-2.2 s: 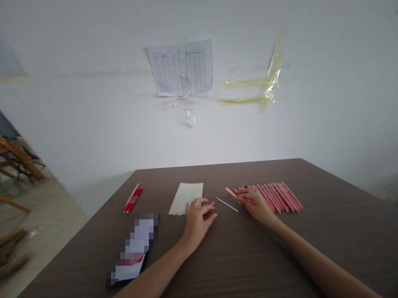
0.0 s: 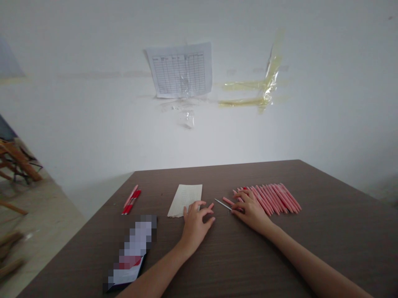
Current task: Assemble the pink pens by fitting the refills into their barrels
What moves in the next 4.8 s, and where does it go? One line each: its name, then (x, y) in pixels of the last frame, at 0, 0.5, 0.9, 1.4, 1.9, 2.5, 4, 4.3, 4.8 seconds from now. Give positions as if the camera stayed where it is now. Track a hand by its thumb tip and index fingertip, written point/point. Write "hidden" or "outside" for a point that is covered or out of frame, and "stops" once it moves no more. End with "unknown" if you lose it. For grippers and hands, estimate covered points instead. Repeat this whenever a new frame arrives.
thin white pen refill: (225, 206) (225, 206) (226, 201) (231, 197) (234, 195) (234, 196) (228, 204) (227, 205) (226, 207)
left hand: (211, 218)/(213, 215) (211, 219)/(214, 216) (214, 221)/(216, 219) (225, 216)/(223, 214) (229, 212)/(228, 211) (220, 213)/(223, 214) (211, 205)/(213, 205) stops
right hand: (233, 210)/(232, 210) (234, 209)/(235, 212) (236, 203)/(237, 206) (240, 199)/(241, 201) (245, 197)/(244, 199) (244, 197)/(244, 199) (240, 201)/(239, 203) (240, 202)/(239, 204) (240, 203)/(239, 207)

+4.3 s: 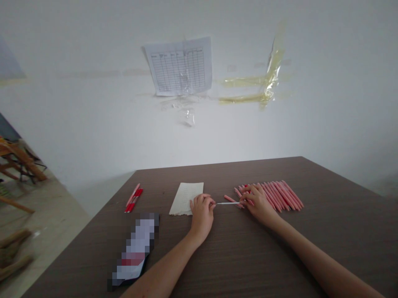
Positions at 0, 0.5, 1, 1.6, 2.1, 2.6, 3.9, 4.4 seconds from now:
pink pen tip section: (213, 204) (213, 206) (214, 207) (215, 208) (211, 205) (213, 204) (219, 205) (221, 207)
left hand: (212, 204)/(215, 204) (212, 206)/(215, 205) (214, 207)/(217, 206) (215, 206)/(217, 205) (210, 206)/(210, 202) (213, 204)/(211, 205) (217, 207)/(217, 205) (220, 207)/(219, 207)
right hand: (242, 200)/(241, 202) (241, 201)/(241, 205) (239, 202)/(239, 205) (240, 203)/(237, 205) (243, 199)/(241, 200) (244, 198)/(242, 200) (240, 201)/(238, 202) (236, 205)/(231, 201)

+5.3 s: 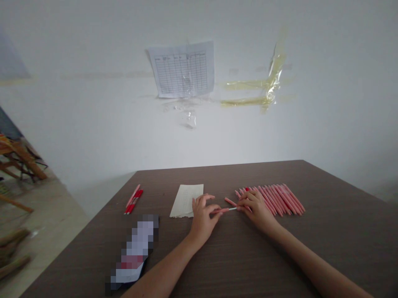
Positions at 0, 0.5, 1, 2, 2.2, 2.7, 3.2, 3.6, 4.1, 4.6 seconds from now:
pink pen barrel: (233, 204) (233, 204) (236, 206) (240, 198) (238, 199) (236, 203) (234, 205) stops
pink pen tip section: (221, 211) (220, 208) (215, 205) (214, 204) (214, 205) (216, 207) stops
thin white pen refill: (229, 210) (227, 206) (220, 202) (219, 202) (219, 202) (223, 205) hidden hidden hidden hidden
left hand: (221, 212)/(221, 211) (218, 208)/(219, 207) (213, 206)/(213, 204) (211, 206)/(211, 204) (212, 206)/(212, 205) (214, 208)/(214, 206) stops
right hand: (237, 205)/(236, 208) (238, 206)/(238, 201) (241, 211)/(243, 208) (249, 198)/(247, 198) (249, 198)/(246, 198) (245, 201)/(243, 200) (243, 203)/(240, 202) (242, 202)/(240, 205) (241, 205)/(239, 204) (239, 208)/(238, 203)

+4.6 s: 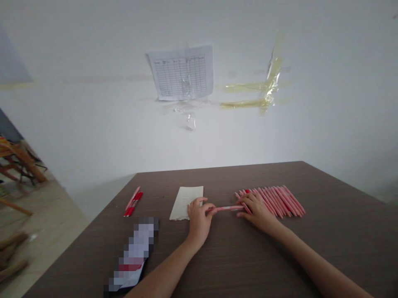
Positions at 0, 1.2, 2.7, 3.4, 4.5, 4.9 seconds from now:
right hand: (239, 211)/(238, 205) (240, 208)/(238, 207) (239, 208)/(237, 206) (239, 207)/(238, 207) (241, 204)/(240, 205) (241, 202)/(241, 207)

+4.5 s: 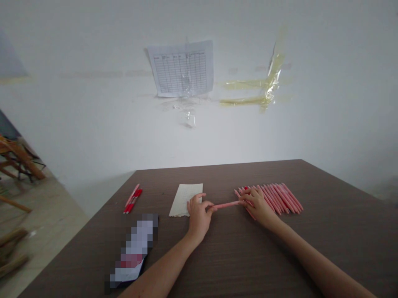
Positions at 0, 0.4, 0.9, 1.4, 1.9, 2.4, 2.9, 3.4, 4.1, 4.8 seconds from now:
pink pen barrel: (233, 204) (233, 204) (233, 206) (233, 205) (234, 203) (236, 200) (246, 193) (259, 196) (263, 198) (263, 197)
pink pen tip section: (217, 207) (218, 208) (217, 209) (217, 207) (217, 206) (219, 205) (233, 201) (253, 213) (257, 215) (256, 214)
left hand: (215, 208)/(215, 207) (216, 209)/(214, 209) (215, 208)/(215, 209) (213, 206)/(213, 207) (215, 206)/(214, 207) (217, 206)/(215, 205) (220, 209)/(217, 204) (218, 206)/(217, 205) (218, 205)/(217, 206) (208, 205)/(207, 199)
right hand: (240, 200)/(239, 202) (241, 199)/(240, 203) (240, 201)/(239, 204) (239, 203)/(239, 206) (239, 200)/(238, 204) (240, 199)/(238, 198) (253, 187)/(252, 187) (262, 182)/(260, 183) (267, 187)/(265, 187) (268, 183)/(263, 183)

